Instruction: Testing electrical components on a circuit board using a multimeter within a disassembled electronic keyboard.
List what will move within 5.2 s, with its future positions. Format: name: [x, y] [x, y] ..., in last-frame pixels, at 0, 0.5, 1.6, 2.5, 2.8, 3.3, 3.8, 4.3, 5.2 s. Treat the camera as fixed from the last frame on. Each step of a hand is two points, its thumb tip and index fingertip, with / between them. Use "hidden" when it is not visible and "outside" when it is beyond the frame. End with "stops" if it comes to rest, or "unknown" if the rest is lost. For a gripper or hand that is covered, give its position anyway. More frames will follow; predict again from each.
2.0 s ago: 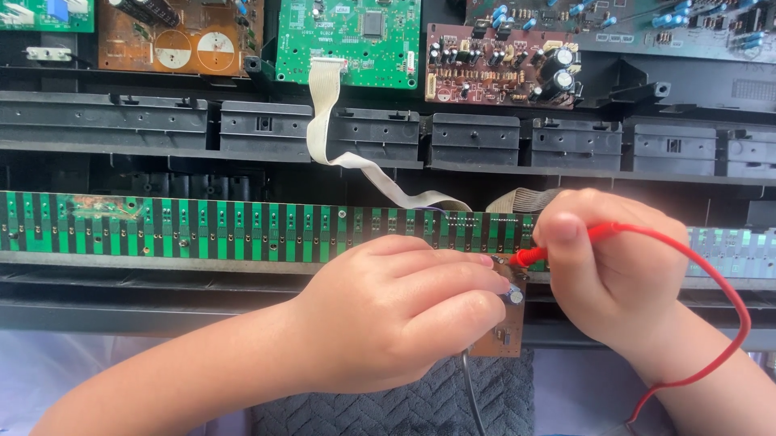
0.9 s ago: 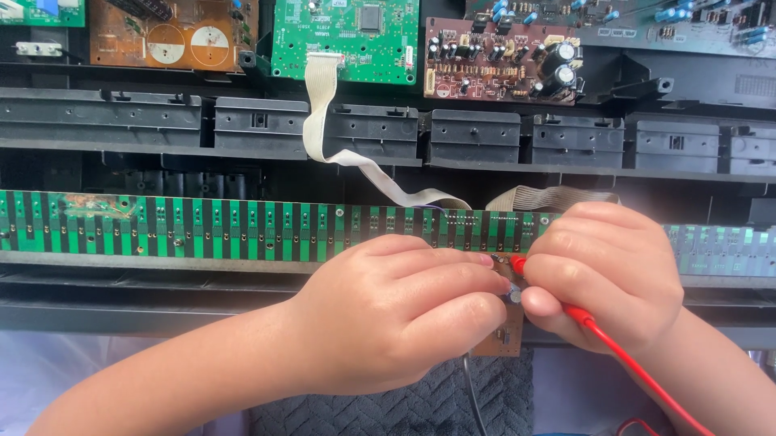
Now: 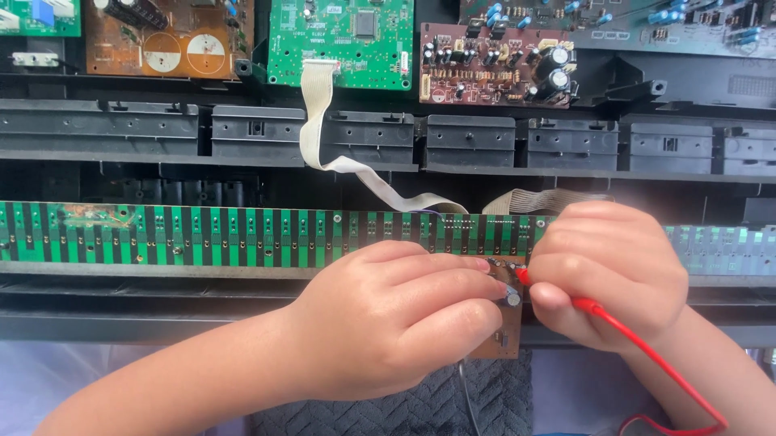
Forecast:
red multimeter probe: [552, 291] [561, 292] [570, 320] [568, 301] [537, 321] [539, 292] [555, 283] [566, 280] [522, 335]
black multimeter probe: [460, 363] [460, 360] [468, 388] [466, 342] [466, 405] [475, 413] [475, 414] [475, 403] [474, 390]
left hand: [490, 320]/[473, 319] [479, 316]/[484, 314] [503, 361]/[485, 344] [457, 318]/[490, 330] [479, 376]/[489, 379] [484, 362]/[491, 386] [485, 376]/[508, 384] [478, 370]/[507, 372] [474, 357]/[494, 355]
right hand: [541, 291]/[538, 280] [547, 291]/[550, 284] [550, 330]/[557, 306] [553, 292]/[555, 298] [515, 332]/[521, 313] [512, 282]/[515, 288] [537, 257]/[552, 279] [544, 258]/[560, 246] [528, 403]/[540, 375]

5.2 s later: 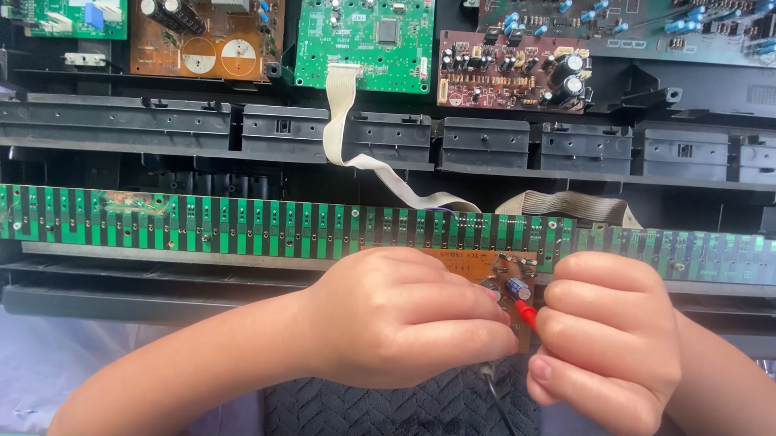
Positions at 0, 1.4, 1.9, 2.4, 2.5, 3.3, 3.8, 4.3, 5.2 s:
red multimeter probe: [533, 321] [541, 316] [532, 306] [538, 304] [538, 306] [572, 340] [551, 343] [550, 342] [550, 329]
black multimeter probe: [486, 369] [490, 362] [491, 361] [489, 361] [489, 360] [488, 337] [483, 327] stops
left hand: [487, 337]/[506, 339] [491, 325]/[508, 331] [492, 322]/[502, 330] [489, 322]/[502, 330] [489, 323]/[504, 329] [493, 325]/[503, 318] [487, 319]/[504, 305] [488, 314]/[496, 308] [483, 305]/[493, 315]
right hand: [538, 385]/[549, 360] [551, 364]/[571, 339] [537, 335]/[547, 311] [543, 319]/[549, 298] [549, 325]/[555, 302] [528, 352]/[526, 322] [511, 355]/[513, 323] [505, 345]/[516, 320] [518, 340]/[529, 317]

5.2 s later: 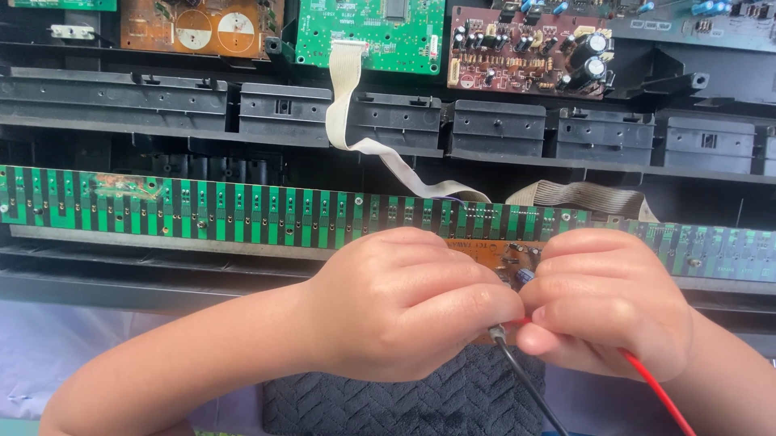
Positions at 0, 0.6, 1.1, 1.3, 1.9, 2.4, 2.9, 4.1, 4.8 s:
red multimeter probe: [564, 331] [571, 319] [574, 326] [572, 322] [578, 317] [576, 311] [578, 309] [570, 304] [565, 311]
right hand: [529, 341]/[540, 317] [546, 322]/[551, 297] [535, 329]/[539, 305] [541, 323]/[547, 301] [540, 318]/[549, 300] [539, 311]/[540, 290] [544, 308]/[542, 289] [538, 303]/[532, 285] [538, 312]/[526, 290]

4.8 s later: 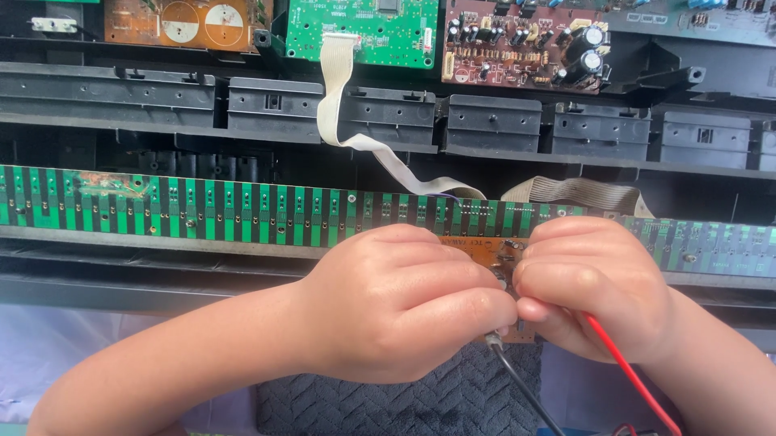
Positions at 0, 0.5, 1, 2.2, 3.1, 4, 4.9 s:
black multimeter probe: [492, 339] [493, 339] [493, 338] [492, 340] [493, 335] [483, 396] [489, 368]
left hand: [495, 309]/[500, 312] [494, 305]/[503, 313] [495, 309]/[504, 313] [493, 308]/[501, 317] [488, 302]/[504, 312] [476, 369]/[491, 360] [490, 336]/[490, 337]
right hand: [533, 309]/[521, 286] [539, 313]/[532, 291] [534, 304]/[527, 285] [553, 314]/[553, 295] [574, 294]/[577, 277] [531, 311]/[536, 302] [528, 323]/[535, 304]

